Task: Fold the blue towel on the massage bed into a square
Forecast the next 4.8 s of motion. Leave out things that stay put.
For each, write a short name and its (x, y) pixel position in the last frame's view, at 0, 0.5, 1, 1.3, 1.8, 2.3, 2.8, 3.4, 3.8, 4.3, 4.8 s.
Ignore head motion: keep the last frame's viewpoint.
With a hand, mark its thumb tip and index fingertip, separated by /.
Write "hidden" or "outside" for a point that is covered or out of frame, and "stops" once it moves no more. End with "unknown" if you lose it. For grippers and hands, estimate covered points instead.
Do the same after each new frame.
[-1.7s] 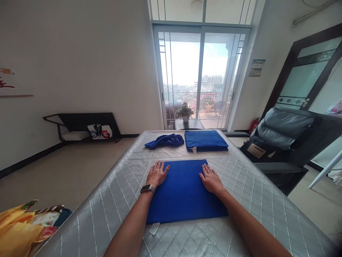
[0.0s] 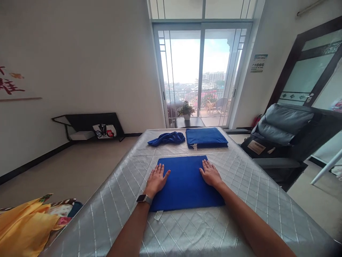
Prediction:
left hand: (169, 172)/(163, 165) (168, 173)/(163, 166) (186, 178)/(182, 169) (215, 179)/(213, 168) (181, 180)/(176, 171) (169, 180)/(162, 172) (168, 180)/(160, 171) (215, 192)/(209, 178) (177, 197)/(173, 183) (170, 201)/(165, 186) (167, 201)/(161, 186)
right hand: (200, 169)/(203, 161) (202, 176)/(205, 167) (201, 175)/(205, 167) (203, 180)/(203, 168) (202, 176)/(205, 167) (203, 175)/(205, 167) (205, 190)/(208, 178) (208, 192)/(207, 179) (205, 190)/(207, 178) (205, 190)/(208, 178) (201, 176)/(204, 167)

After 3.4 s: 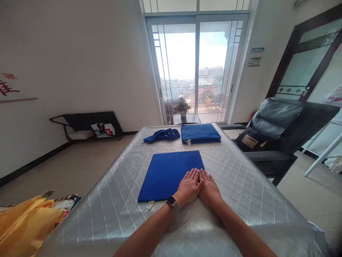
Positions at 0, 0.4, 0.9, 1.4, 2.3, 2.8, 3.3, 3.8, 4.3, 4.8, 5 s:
left hand: (204, 182)/(200, 171) (169, 189)/(166, 177) (162, 193)/(158, 179) (160, 193)/(155, 180) (174, 182)/(167, 172) (187, 171)/(183, 163) (160, 173)/(154, 165) (160, 174)/(154, 166) (158, 174)/(153, 166) (172, 171)/(168, 163) (197, 168)/(195, 160)
right hand: (199, 183)/(199, 171) (196, 181)/(199, 171) (195, 181)/(199, 171) (192, 169)/(196, 161) (193, 169)/(196, 161) (193, 169)/(196, 161) (193, 169)/(196, 161) (193, 166)/(195, 159) (192, 162)/(195, 156) stops

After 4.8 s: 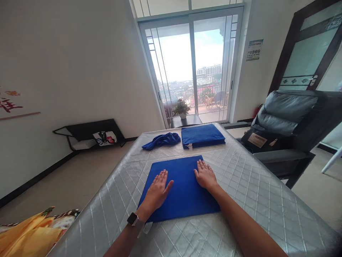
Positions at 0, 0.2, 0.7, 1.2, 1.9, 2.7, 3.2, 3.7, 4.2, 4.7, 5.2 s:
left hand: (172, 182)/(168, 172) (200, 178)/(198, 167) (178, 173)/(175, 165) (164, 172)/(157, 166) (164, 173)/(157, 166) (192, 164)/(186, 158) (183, 163)/(180, 158) (165, 165)/(159, 161) (165, 165)/(159, 161) (189, 160)/(184, 155) (191, 163)/(187, 158)

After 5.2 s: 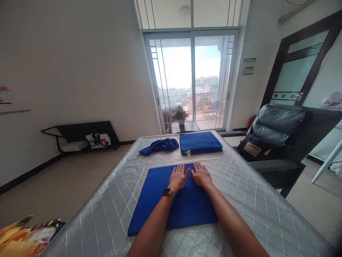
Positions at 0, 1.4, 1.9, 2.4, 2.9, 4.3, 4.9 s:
left hand: (189, 170)/(185, 165) (161, 172)/(155, 167) (171, 169)/(166, 163) (189, 179)/(185, 171) (161, 179)/(154, 173) (189, 186)/(184, 177) (158, 192)/(151, 183)
right hand: (192, 170)/(194, 163) (193, 176)/(197, 168) (193, 176)/(196, 168) (194, 177)/(196, 168) (193, 177)/(196, 168) (194, 183)/(197, 173) (194, 183)/(197, 173)

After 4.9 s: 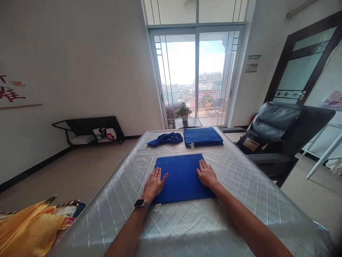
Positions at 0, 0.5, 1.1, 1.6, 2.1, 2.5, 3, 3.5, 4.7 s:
left hand: (167, 175)/(160, 169) (167, 174)/(159, 169) (203, 178)/(198, 169) (166, 187)/(160, 177) (166, 187)/(161, 177) (190, 192)/(185, 179) (186, 195)/(181, 182) unknown
right hand: (198, 170)/(201, 162) (199, 178)/(202, 169) (201, 179)/(201, 169) (199, 178)/(201, 169) (201, 189)/(204, 178) (201, 189)/(204, 178) (201, 189)/(203, 178) (201, 189)/(203, 178) (198, 172)/(201, 165)

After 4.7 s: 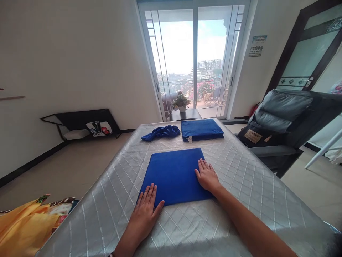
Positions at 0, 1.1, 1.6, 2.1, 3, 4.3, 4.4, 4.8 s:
left hand: (161, 203)/(155, 187) (175, 172)/(170, 163) (162, 172)/(155, 164) (162, 172)/(156, 164) (182, 165)/(178, 159) (164, 161)/(156, 156) stops

